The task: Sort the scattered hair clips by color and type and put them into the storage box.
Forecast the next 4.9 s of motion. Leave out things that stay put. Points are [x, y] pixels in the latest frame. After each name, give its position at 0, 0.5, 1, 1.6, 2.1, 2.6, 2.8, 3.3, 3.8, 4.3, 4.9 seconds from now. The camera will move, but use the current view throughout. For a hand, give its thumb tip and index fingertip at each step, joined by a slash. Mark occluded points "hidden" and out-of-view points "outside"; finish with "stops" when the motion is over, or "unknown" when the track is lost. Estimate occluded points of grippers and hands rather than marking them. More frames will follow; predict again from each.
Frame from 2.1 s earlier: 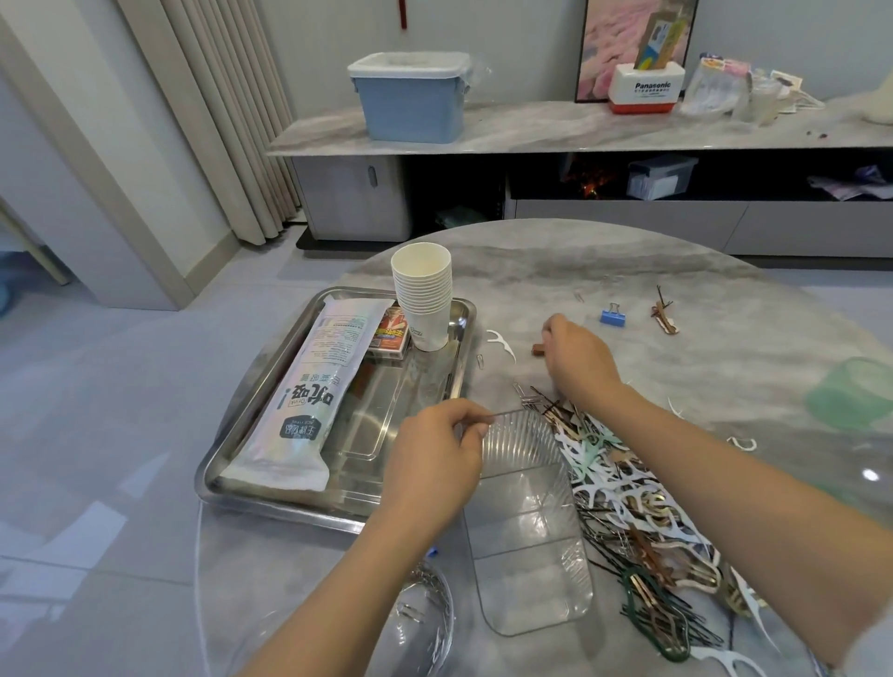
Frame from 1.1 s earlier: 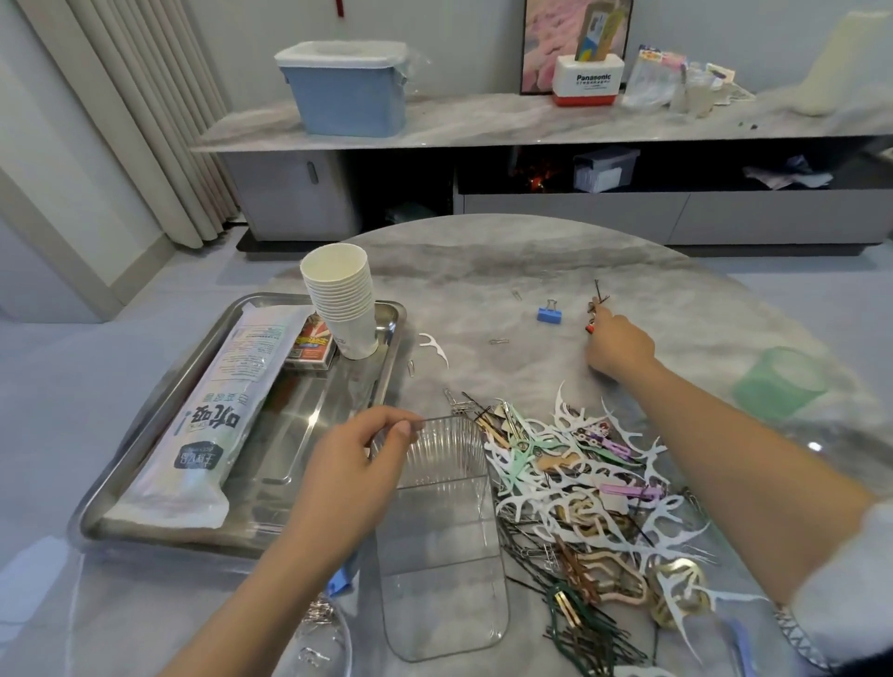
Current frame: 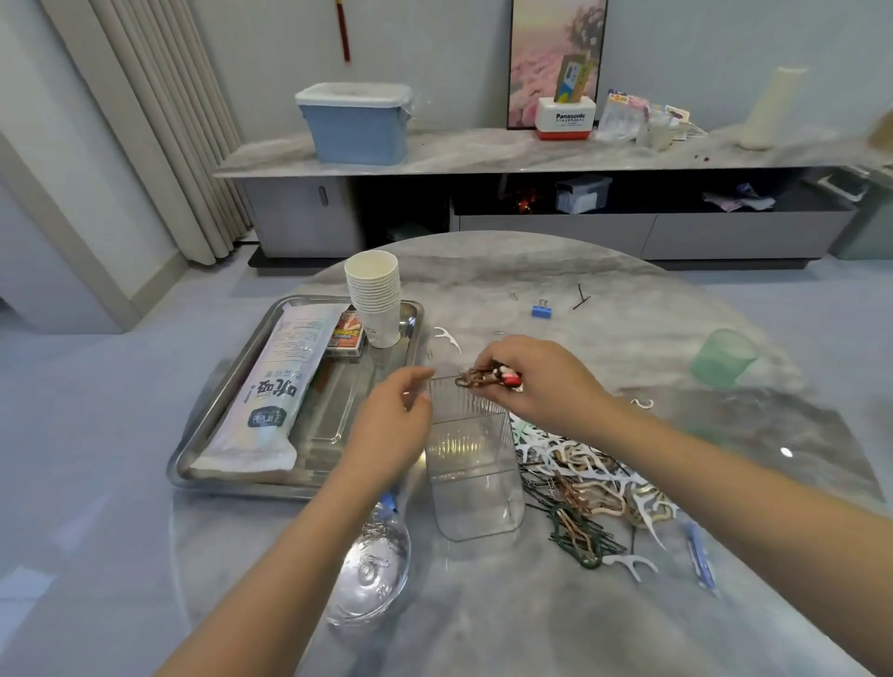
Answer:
copper hair clip: [479, 377] [460, 448] stops
dark green hair clip: [575, 539] [575, 539] [573, 538] [569, 455] [531, 441] [559, 486] [578, 492] [662, 509] [662, 514] [696, 492] [685, 485]
brown openwork hair clip: [571, 500] [571, 500] hidden hidden [572, 490] [621, 479] [612, 481] [665, 492] [671, 498] [702, 482] [697, 469]
beige openwork hair clip: [603, 500] [603, 500] [603, 500] [603, 500] [603, 500] [603, 500] [610, 501] [628, 504] [628, 497] [673, 477] [666, 456]
dark brown openwork hair clip: hidden hidden hidden hidden hidden hidden hidden hidden hidden [633, 505] [619, 490]
left hand: [423, 392]/[435, 363] [428, 392]/[436, 364] [484, 425]/[492, 403] [556, 446]/[559, 425] [529, 430]/[525, 424] [571, 476]/[579, 440] [582, 493]/[576, 461] [620, 507]/[605, 493] [624, 506]/[626, 462] [655, 530]/[640, 500] [604, 463]/[608, 467]
right hand: [468, 385]/[473, 375] [449, 405]/[444, 381] [560, 521]/[575, 506] [561, 487]/[582, 489] [558, 495]/[565, 474] [605, 493]/[615, 484] [601, 483]/[613, 487] [650, 487]/[657, 467] [657, 487]/[679, 493] [680, 471]/[683, 457] [684, 457]/[684, 456]

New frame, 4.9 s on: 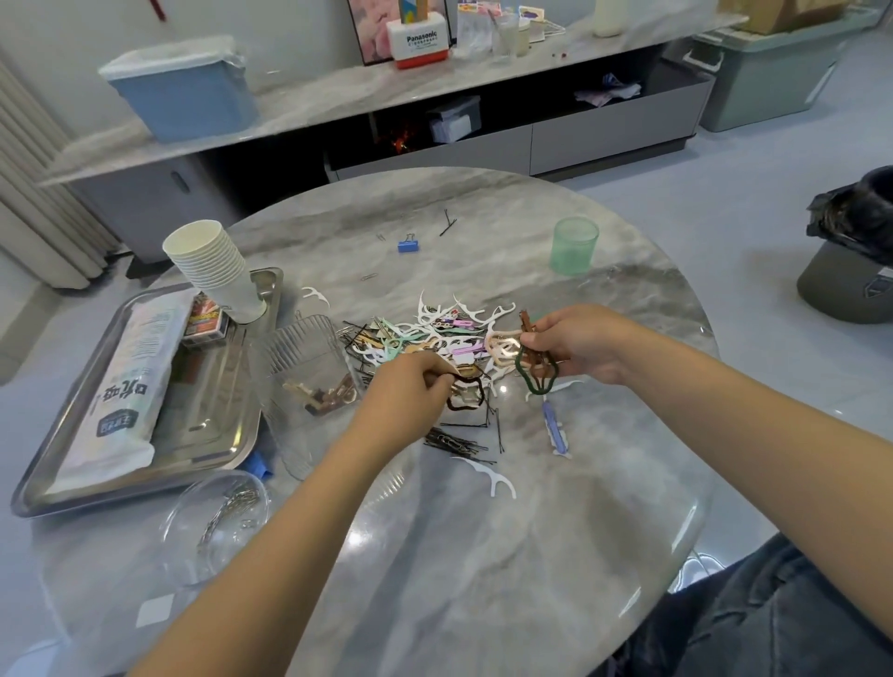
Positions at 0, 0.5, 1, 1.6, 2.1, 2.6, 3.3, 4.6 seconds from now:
dark green hair clip: [536, 370] [537, 373] [575, 369] [528, 378] [510, 359] [509, 334] [487, 312] hidden
brown openwork hair clip: [533, 352] [533, 356] [572, 355] [529, 360] [519, 341] [523, 317] [499, 294] hidden
beige openwork hair clip: [502, 348] [500, 355] [542, 353] [504, 349] [504, 325] [511, 297] [482, 274] hidden
dark brown openwork hair clip: [466, 391] [494, 362] [539, 358] [501, 352] [501, 324] [510, 293] [479, 269] hidden
lavender-blue hair clip: [554, 426] [554, 426] [559, 437] [482, 357] [493, 329] [504, 305] [479, 282] hidden
pink hair clip: [465, 353] [465, 353] [465, 353] [465, 353] [465, 353] [466, 327] [433, 279] [266, 404]
left hand: [446, 369]/[454, 373] [473, 359]/[490, 360] [553, 414]/[552, 412] [471, 357]/[469, 342] [454, 328]/[456, 334] [441, 331]/[459, 309] [428, 276]/[431, 282] [274, 343]/[278, 333]
right hand: [519, 344]/[517, 343] [515, 347]/[516, 346] [549, 341]/[556, 342] [514, 354]/[511, 355] [511, 339]/[508, 336] [517, 312]/[508, 311] [489, 292]/[481, 290] [304, 337]/[295, 343]

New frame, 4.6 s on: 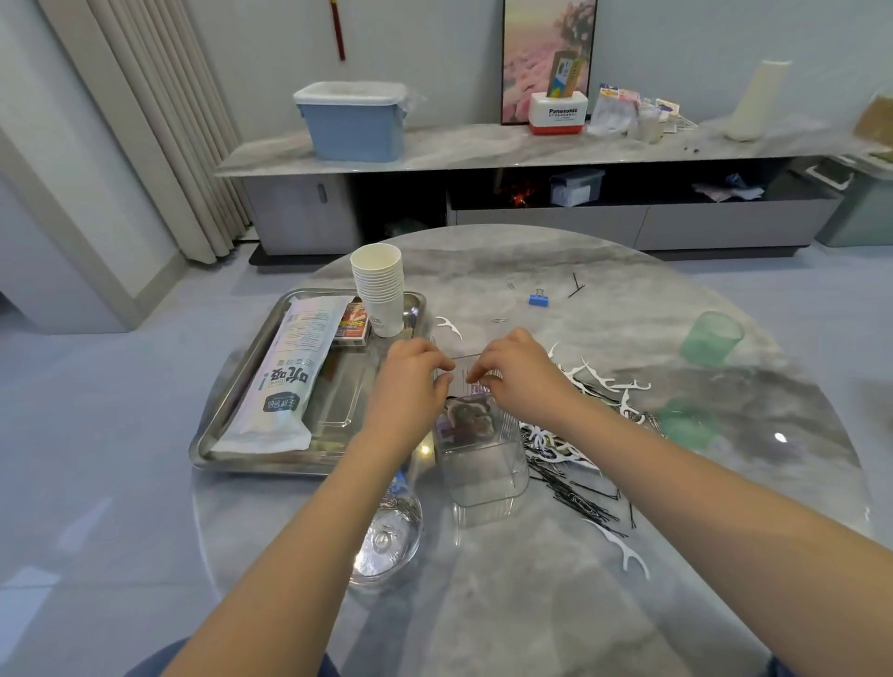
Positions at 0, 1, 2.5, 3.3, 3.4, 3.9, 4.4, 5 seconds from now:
bunch of white floss picks: hidden hidden hidden [575, 449] [579, 450] [585, 466] [581, 467] [558, 492]
left hand: [448, 370]/[450, 361] [476, 388]/[475, 392] [515, 472]/[521, 465] [566, 439]/[566, 434] [572, 439]/[578, 445] [580, 459]/[570, 461] [583, 452]/[587, 458] [561, 475]/[571, 493]
right hand: [475, 371]/[462, 373] [519, 423]/[510, 407] [563, 472]/[566, 466] [576, 452]/[582, 454] [575, 457]/[582, 458] [596, 457]/[594, 461] [579, 472]/[570, 458] [575, 518]/[591, 511]

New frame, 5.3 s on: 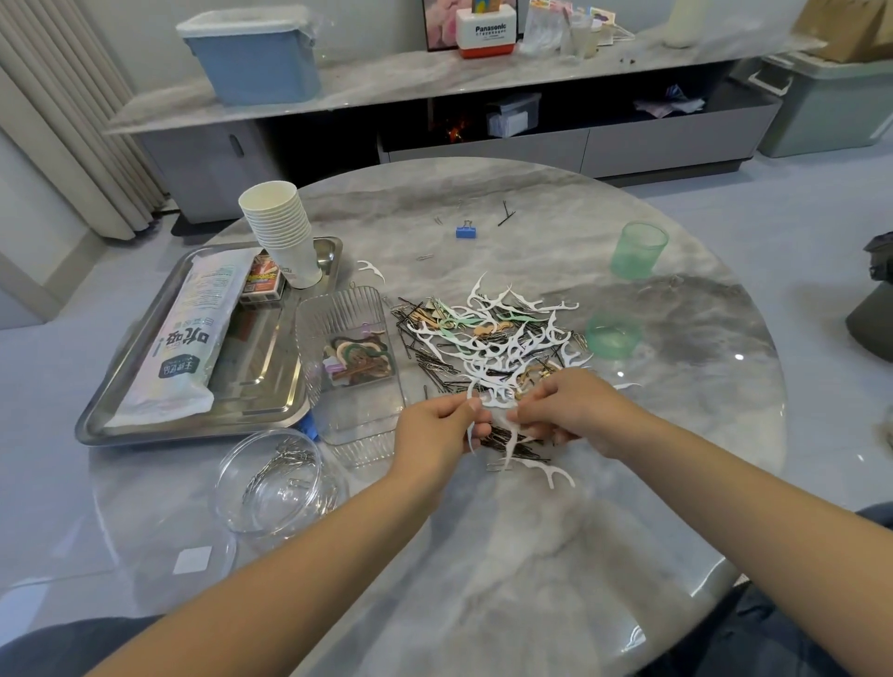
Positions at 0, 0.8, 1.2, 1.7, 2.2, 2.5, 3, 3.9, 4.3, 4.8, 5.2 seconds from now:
bunch of white floss picks: [473, 419] [494, 421] [478, 426] [473, 413] [490, 421] [504, 400] [477, 417] [477, 408] [475, 407] [488, 408] [515, 387]
left hand: [476, 401]/[490, 404] [501, 414]/[516, 403] [479, 407]/[489, 408] [479, 394]/[489, 393] [499, 410]/[518, 404] [497, 401]/[514, 396] [482, 402]/[484, 392] [481, 393]/[483, 380] [474, 391]/[480, 381] [492, 393]/[501, 387] [512, 392]/[520, 365]
right hand: [507, 420]/[521, 419] [513, 399]/[505, 391] [541, 440]/[537, 429] [515, 380]/[521, 386] [515, 401]/[510, 397] [521, 385]/[523, 376] [557, 408]/[558, 411] [498, 407]/[495, 409] [599, 387]/[597, 379] [533, 381]/[535, 373] [522, 386]/[521, 391]

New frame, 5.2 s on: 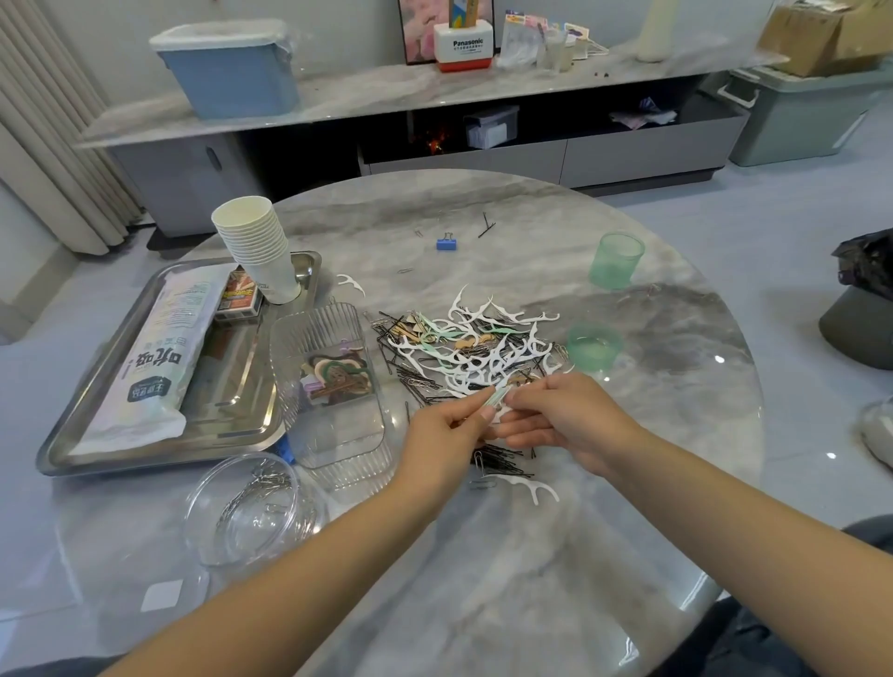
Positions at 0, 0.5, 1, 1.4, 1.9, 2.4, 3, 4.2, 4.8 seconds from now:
bunch of white floss picks: [495, 402] [495, 386] [526, 307] [544, 293] [519, 266] [447, 357] [466, 378] [436, 489] [446, 481]
translucent green cup: [615, 261] [615, 261] [621, 244] [616, 249] [547, 263] [458, 365] [464, 377] [439, 490] [446, 484]
left hand: [492, 407]/[500, 379] [476, 398]/[492, 368] [516, 305]/[519, 295] [535, 289]/[536, 280] [509, 270]/[516, 250] [422, 354]/[447, 340] [433, 377]/[453, 310] [443, 512]/[442, 431] [452, 506]/[452, 427]
right hand: [502, 400]/[502, 405] [507, 382]/[501, 392] [571, 282]/[582, 267] [592, 263]/[634, 226] [522, 294]/[553, 221] [432, 407]/[446, 294] [452, 419]/[455, 307] [543, 481]/[544, 496] [513, 465]/[524, 466]

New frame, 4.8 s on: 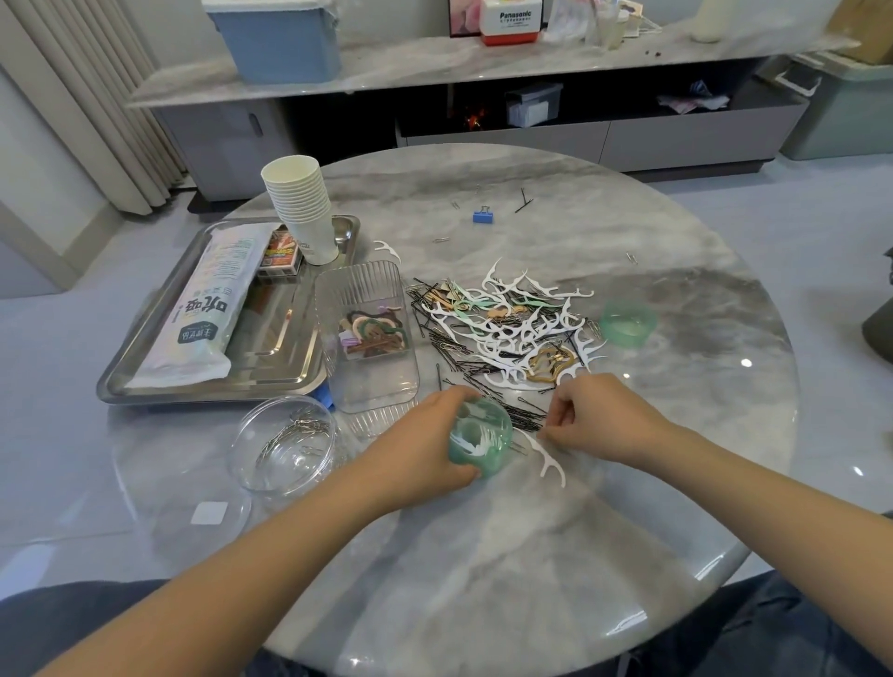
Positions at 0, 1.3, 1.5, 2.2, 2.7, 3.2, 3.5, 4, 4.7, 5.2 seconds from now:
bunch of white floss picks: [474, 438] [494, 403] [488, 393] [490, 387] [491, 388] [501, 389] [501, 387] [493, 387] [467, 341] [386, 354]
translucent green cup: [479, 436] [497, 403] [490, 390] [491, 383] [492, 386] [502, 387] [502, 385] [494, 384] [467, 344] [386, 353]
white floss pick: [541, 454] [500, 386] hidden hidden hidden hidden hidden hidden hidden hidden
white floss pick: [522, 385] [522, 385] [522, 385] [560, 365] [573, 358] [509, 349] [509, 348] hidden hidden hidden
tan openwork hair clip: [550, 362] [550, 362] [550, 362] [550, 362] [550, 362] [549, 366] [548, 368] [547, 372] [514, 302] [359, 263]
left hand: [479, 462]/[483, 388] [521, 438]/[501, 373] [510, 423]/[484, 358] [507, 409]/[481, 350] [508, 413]/[482, 353] [524, 419]/[500, 356] [524, 419]/[498, 355] [512, 415]/[486, 353] [498, 372]/[453, 307] [422, 379]/[375, 315]
right hand: [540, 430]/[551, 432] [508, 383]/[500, 374] [557, 347]/[538, 337] [580, 371]/[563, 366] [588, 383]/[577, 375] [510, 355]/[515, 348] [524, 355]/[521, 355] [538, 377]/[532, 361] [514, 304]/[522, 299] [363, 257]/[359, 258]

